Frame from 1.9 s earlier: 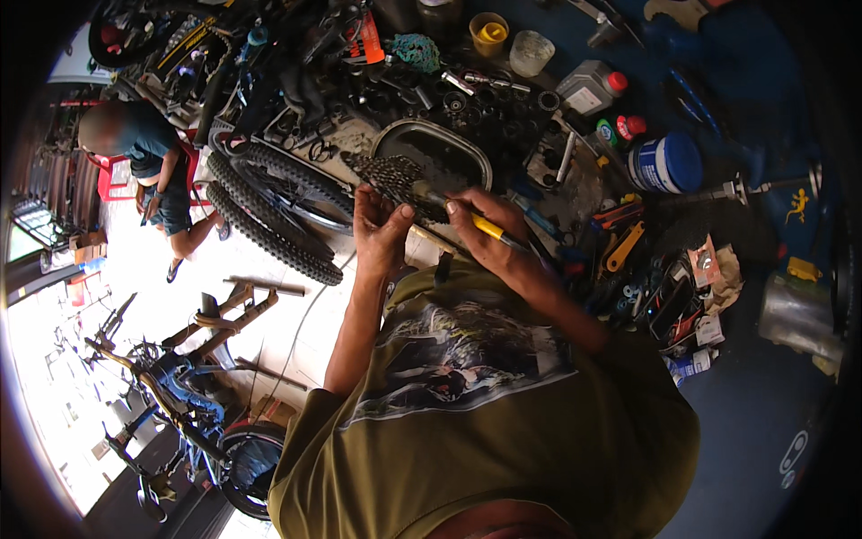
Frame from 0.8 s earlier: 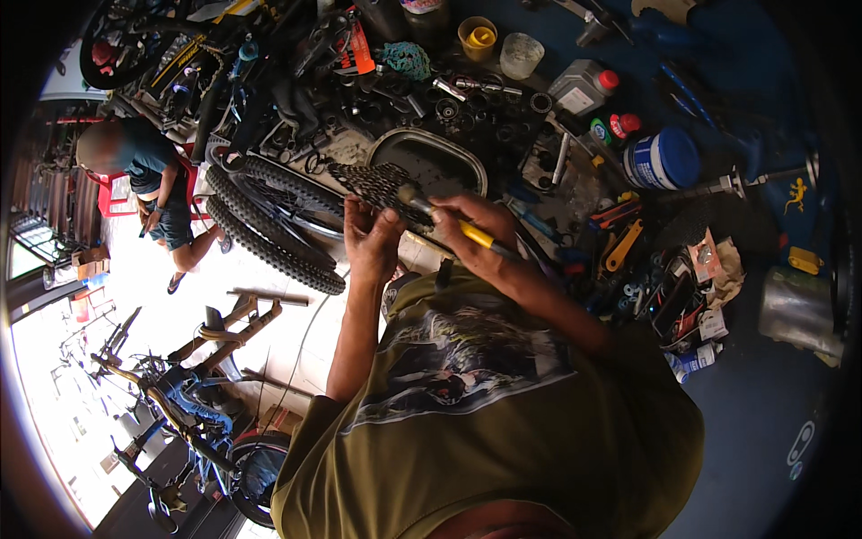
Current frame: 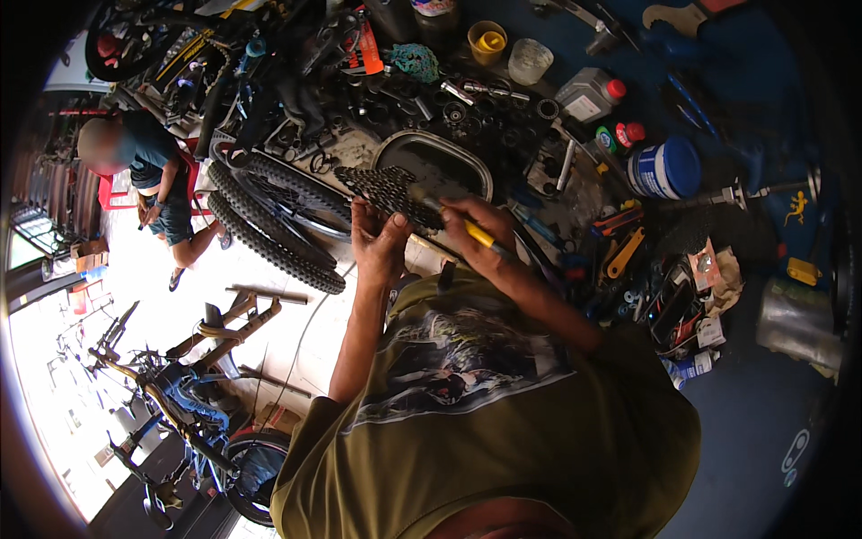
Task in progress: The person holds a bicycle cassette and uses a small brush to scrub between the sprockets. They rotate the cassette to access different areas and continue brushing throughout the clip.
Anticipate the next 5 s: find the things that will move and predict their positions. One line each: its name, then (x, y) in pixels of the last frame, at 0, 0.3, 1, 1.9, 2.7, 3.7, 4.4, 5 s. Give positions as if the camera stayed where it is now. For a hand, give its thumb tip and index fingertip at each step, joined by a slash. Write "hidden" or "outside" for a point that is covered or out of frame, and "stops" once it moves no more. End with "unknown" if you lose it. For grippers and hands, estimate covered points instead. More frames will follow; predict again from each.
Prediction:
yellow-handled brush: (473, 229) (487, 199) (484, 195) (472, 213) (464, 226) (487, 235) (485, 235) (494, 197)
left hand: (404, 216)/(378, 196) (391, 214)/(376, 198) (368, 190)/(370, 186) (381, 191)/(375, 188) (380, 195)/(376, 191) (377, 196)/(373, 191) (375, 203)/(375, 197) (363, 195)/(382, 168)
right hand: (448, 214)/(447, 205) (485, 183)/(471, 180) (464, 192)/(471, 188) (448, 202)/(446, 192) (438, 214)/(437, 203) (460, 226)/(457, 215) (462, 226)/(459, 212) (477, 193)/(474, 181)

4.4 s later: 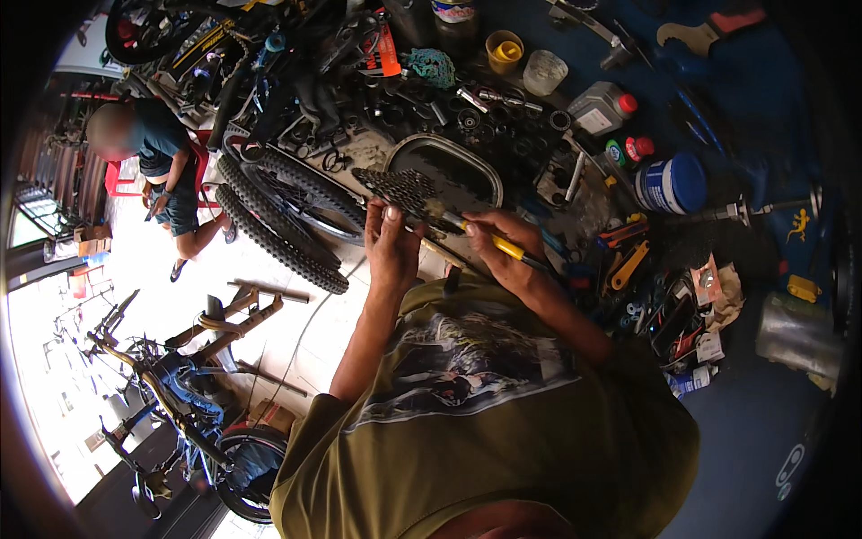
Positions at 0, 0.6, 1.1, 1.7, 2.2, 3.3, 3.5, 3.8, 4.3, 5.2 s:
yellow-handled brush: (493, 240) (503, 203) (473, 193) (489, 216) (488, 220) (504, 233) (488, 235) (500, 225) (493, 208) (475, 213)
left hand: (386, 205)/(385, 199) (375, 196)/(394, 170) (428, 215)/(401, 196) (417, 209)/(393, 194) (422, 214)/(398, 199) (406, 205)/(386, 197) (407, 206)/(386, 197) (378, 205)/(382, 195) (369, 188)/(387, 174) (398, 194)/(389, 188)
right hand: (471, 230)/(468, 217) (486, 199)/(484, 187) (450, 180)/(449, 169) (465, 208)/(466, 203) (461, 210)/(461, 200) (478, 225)/(475, 220) (463, 227)/(460, 216) (480, 217)/(478, 210) (482, 207)/(485, 199) (452, 205)/(452, 199)

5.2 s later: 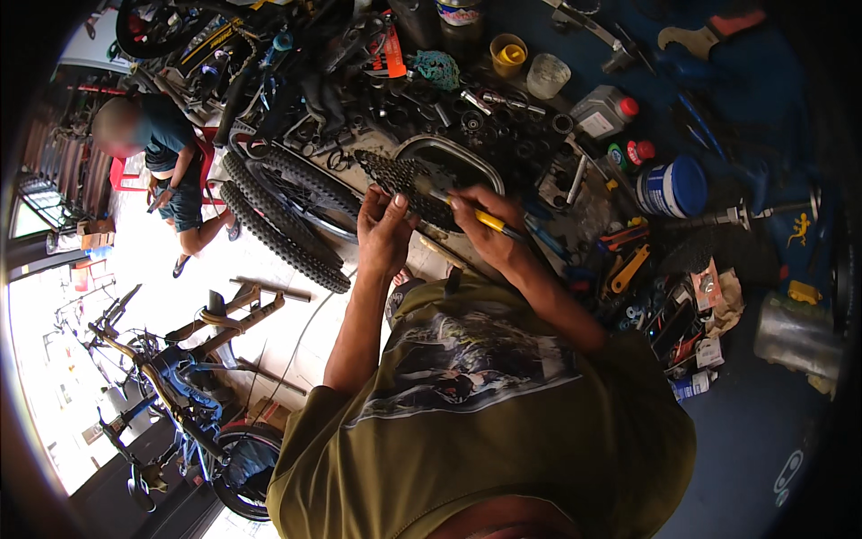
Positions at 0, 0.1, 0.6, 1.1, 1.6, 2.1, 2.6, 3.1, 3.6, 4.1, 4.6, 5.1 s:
bicycle cassette: (405, 186) (408, 187) (403, 186) (403, 185) (405, 195) (400, 183) (424, 187) (406, 178) (407, 184) (402, 179) (411, 187) (397, 185)
yellow-handled brush: (477, 214) (490, 220) (489, 227) (481, 234) (505, 226) (487, 206) (481, 199) (489, 221) (478, 204) (476, 217) (488, 202) (491, 201)
left hand: (402, 194)/(392, 187) (401, 197)/(392, 189) (402, 198)/(393, 190) (400, 199)/(392, 192) (352, 193)/(386, 182) (384, 198)/(376, 180) (438, 225)/(403, 185) (419, 210)/(389, 185) (425, 215)/(394, 187) (422, 215)/(392, 187) (402, 205)/(398, 193) (353, 180)/(384, 164)
right hand: (454, 206)/(455, 200) (463, 209)/(463, 205) (462, 218)/(461, 212) (454, 225)/(447, 216) (488, 222)/(489, 215) (474, 206)/(480, 198) (457, 190)/(456, 179) (465, 210)/(465, 209) (454, 196)/(452, 188) (454, 208)/(450, 198) (467, 197)/(461, 189) (477, 198)/(480, 186)

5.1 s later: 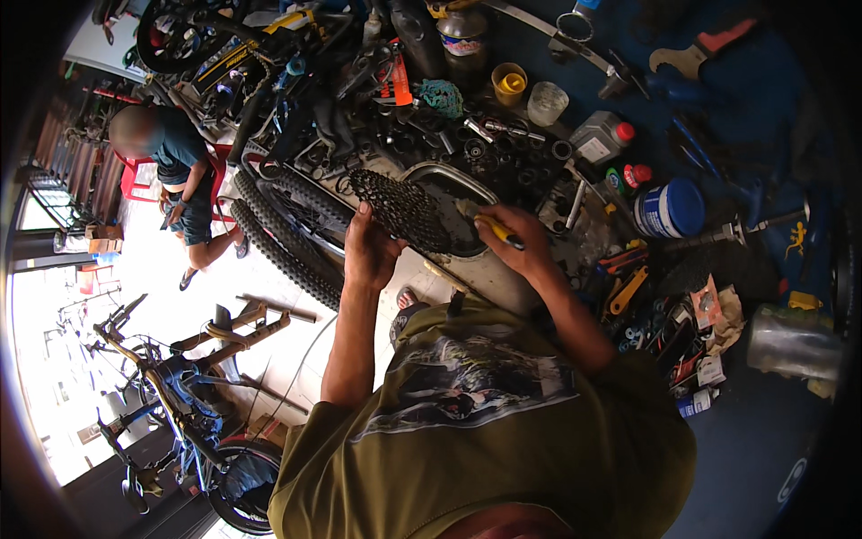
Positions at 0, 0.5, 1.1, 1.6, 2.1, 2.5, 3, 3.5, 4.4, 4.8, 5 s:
yellow-handled brush: (493, 226) (481, 238) (498, 260) (495, 248) (474, 221) (482, 243) (493, 254) (500, 247) (496, 221) (490, 235) (489, 237)
left hand: (361, 204)/(392, 190) (371, 209)/(399, 197) (369, 206)/(397, 192) (369, 207)/(397, 191) (382, 207)/(400, 198) (389, 207)/(404, 199) (394, 211)/(404, 203) (395, 212)/(391, 212) (408, 228)/(390, 201) (401, 223)/(392, 208) (407, 222)/(394, 209)
right hand: (479, 224)/(482, 212) (459, 227)/(456, 229) (478, 251)/(476, 250) (476, 244)/(478, 243) (449, 209)/(450, 209) (462, 227)/(460, 226) (468, 242)/(467, 241) (479, 238)/(481, 240) (482, 217)/(486, 211) (465, 221)/(463, 218) (466, 225)/(466, 226)

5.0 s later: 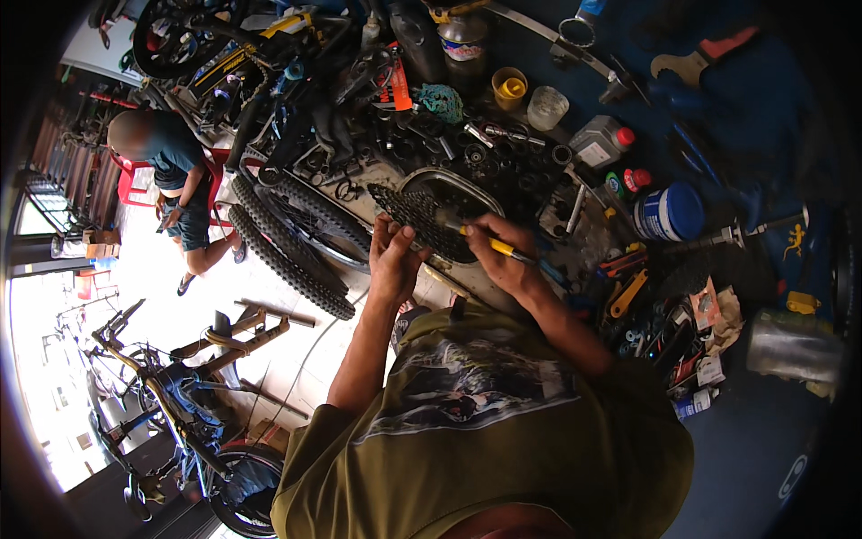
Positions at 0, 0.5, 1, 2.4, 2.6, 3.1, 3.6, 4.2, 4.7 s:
left hand: (409, 228)/(395, 214) (410, 227)/(392, 215) (409, 227)/(391, 216) (365, 205)/(392, 199) (399, 218)/(388, 206) (402, 225)/(388, 213) (411, 226)/(391, 212) (405, 222)/(391, 213) (377, 222)/(384, 200)
right hand: (468, 231)/(469, 231) (460, 246)/(457, 243) (471, 248)/(467, 250) (483, 229)/(488, 224) (481, 221)/(484, 218) (466, 225)/(466, 227) (454, 231)/(453, 232) (472, 244)/(468, 248) (482, 251)/(484, 249)

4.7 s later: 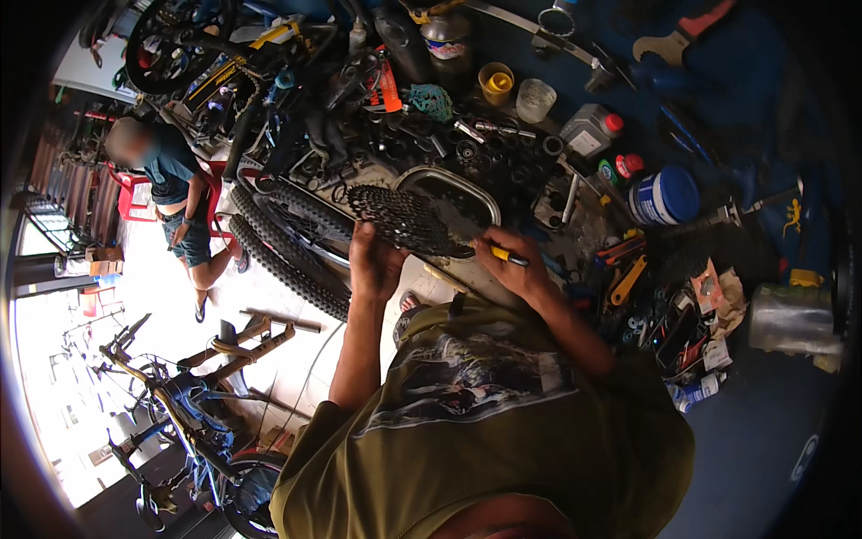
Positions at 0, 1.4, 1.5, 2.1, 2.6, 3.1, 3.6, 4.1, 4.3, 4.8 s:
bicycle cassette: (407, 220) (386, 207) (385, 207) (396, 209) (414, 213) (412, 225) (415, 215) (409, 219) stops
yellow-handled brush: (494, 249) (481, 231) (473, 229) (488, 228) (493, 219) (482, 232) (489, 208) (483, 236) (474, 246) (493, 254)
left hand: (372, 224)/(378, 202) (403, 253)/(375, 203) (403, 252)/(375, 203) (385, 249)/(379, 202) (435, 251)/(402, 205) (366, 201)/(395, 202) (410, 225)/(394, 218) (406, 227)/(391, 219) (409, 228)/(393, 218) (397, 222)/(386, 217)
right hand: (477, 247)/(479, 245) (455, 222)/(452, 232) (451, 219)/(448, 230) (473, 233)/(470, 217) (465, 212)/(470, 210) (464, 230)/(468, 222) (464, 204)/(466, 201) (456, 226)/(453, 221) (451, 236)/(446, 229) (465, 245)/(461, 243)

